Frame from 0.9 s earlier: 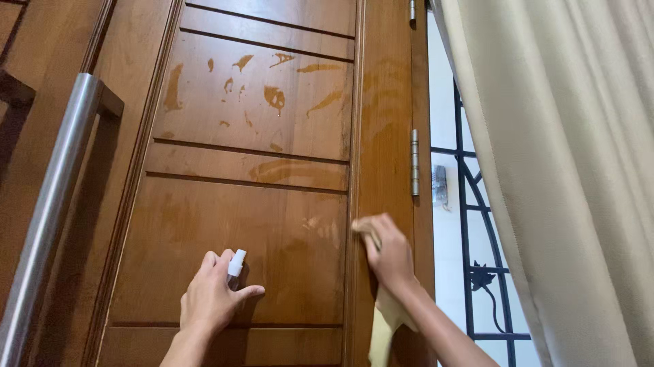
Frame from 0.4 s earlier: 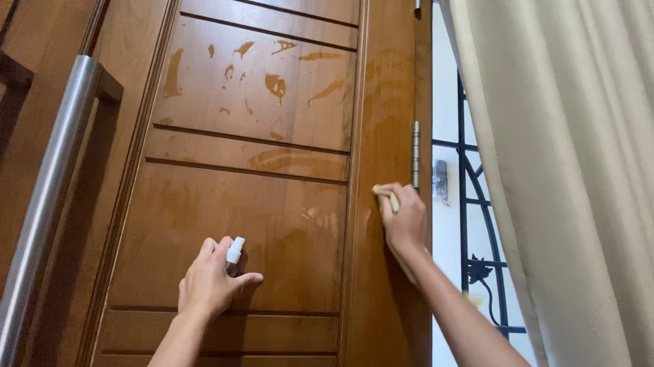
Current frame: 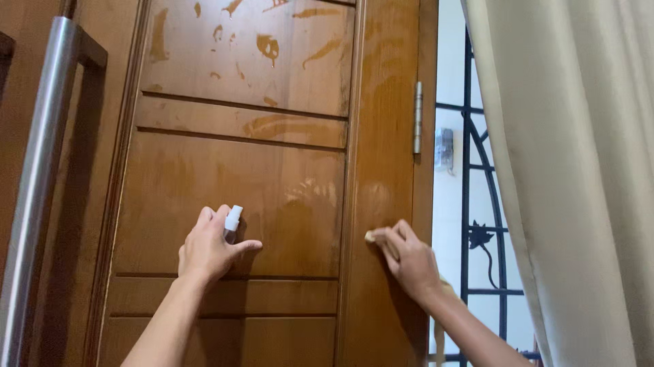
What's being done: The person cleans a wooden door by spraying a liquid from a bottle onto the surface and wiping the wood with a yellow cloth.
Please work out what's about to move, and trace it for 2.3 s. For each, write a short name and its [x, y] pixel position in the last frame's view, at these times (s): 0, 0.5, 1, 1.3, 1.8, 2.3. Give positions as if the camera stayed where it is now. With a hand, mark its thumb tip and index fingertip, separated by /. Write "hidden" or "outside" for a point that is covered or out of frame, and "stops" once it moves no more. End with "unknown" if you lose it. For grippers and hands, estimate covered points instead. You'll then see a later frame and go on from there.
yellow cloth: [434, 291] [413, 322] [410, 293] [413, 344] outside [381, 343]
right hand: [379, 241]/[372, 236] [370, 239]/[365, 234] [380, 212]/[375, 207] [377, 268]/[370, 262] [367, 279]/[362, 271] [371, 259]/[368, 254]

